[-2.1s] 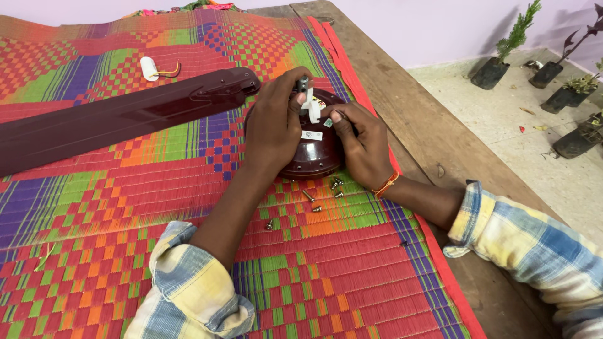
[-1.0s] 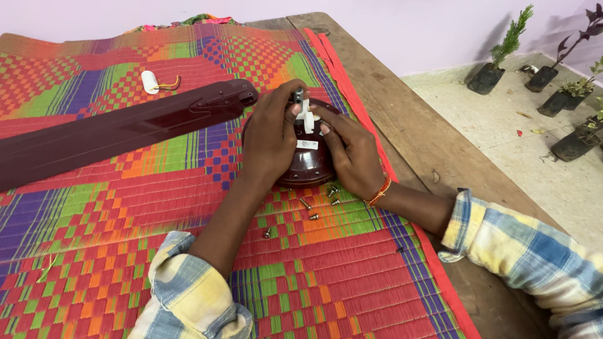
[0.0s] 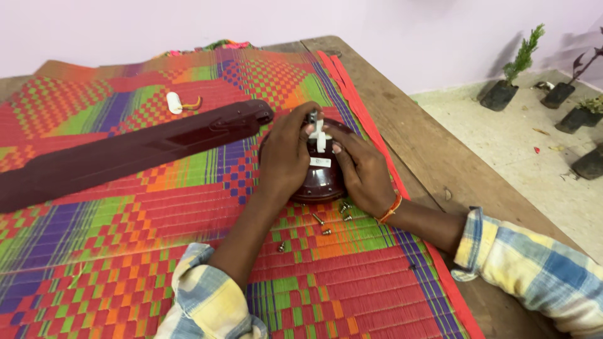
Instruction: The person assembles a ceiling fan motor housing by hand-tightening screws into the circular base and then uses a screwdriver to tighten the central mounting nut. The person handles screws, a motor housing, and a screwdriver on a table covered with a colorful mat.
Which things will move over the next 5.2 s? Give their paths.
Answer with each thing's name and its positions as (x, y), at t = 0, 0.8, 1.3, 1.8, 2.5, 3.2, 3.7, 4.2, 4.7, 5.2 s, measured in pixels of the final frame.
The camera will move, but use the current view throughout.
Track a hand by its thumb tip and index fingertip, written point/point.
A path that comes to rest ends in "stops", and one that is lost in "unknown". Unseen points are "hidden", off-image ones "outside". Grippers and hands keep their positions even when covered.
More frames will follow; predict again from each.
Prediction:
right hand: (337, 146)/(328, 128) (338, 140)/(329, 126) (341, 137)/(332, 133) (328, 132)/(327, 130) (330, 139)/(328, 127) (331, 129)/(327, 131) (327, 132)/(322, 129) stops

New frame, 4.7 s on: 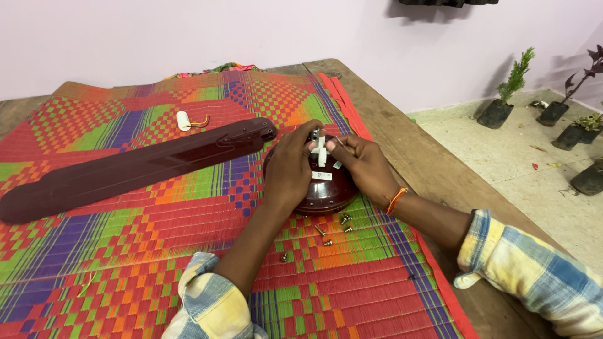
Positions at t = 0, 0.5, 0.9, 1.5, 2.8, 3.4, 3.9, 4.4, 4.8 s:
small thin screwdriver: (342, 144) (342, 143) (341, 142) (344, 143) (353, 182) hidden hidden (370, 165) (361, 156)
left hand: (310, 143)/(317, 124) (310, 144)/(317, 126) (311, 142)/(317, 126) (308, 145)/(317, 126) (314, 141)/(318, 124) (301, 145)/(313, 120) (302, 144)/(312, 130) (310, 156)/(324, 137) (299, 135)/(303, 123)
right hand: (331, 146)/(325, 149) (329, 149)/(324, 153) (329, 151)/(323, 156) (330, 150)/(326, 152) (353, 189)/(347, 166) (346, 209)/(342, 199) (356, 180)/(348, 181) (351, 172)/(348, 165) (333, 162)/(337, 137)

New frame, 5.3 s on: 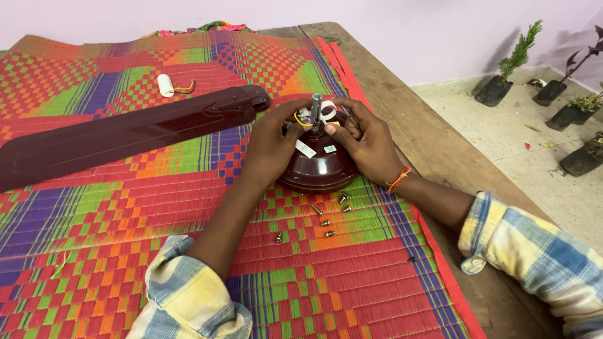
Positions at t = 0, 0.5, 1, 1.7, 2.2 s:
left hand: (306, 124)/(310, 100) (300, 121)/(305, 106) (299, 120)/(307, 104) (299, 125)/(302, 87) (298, 124)/(302, 90)

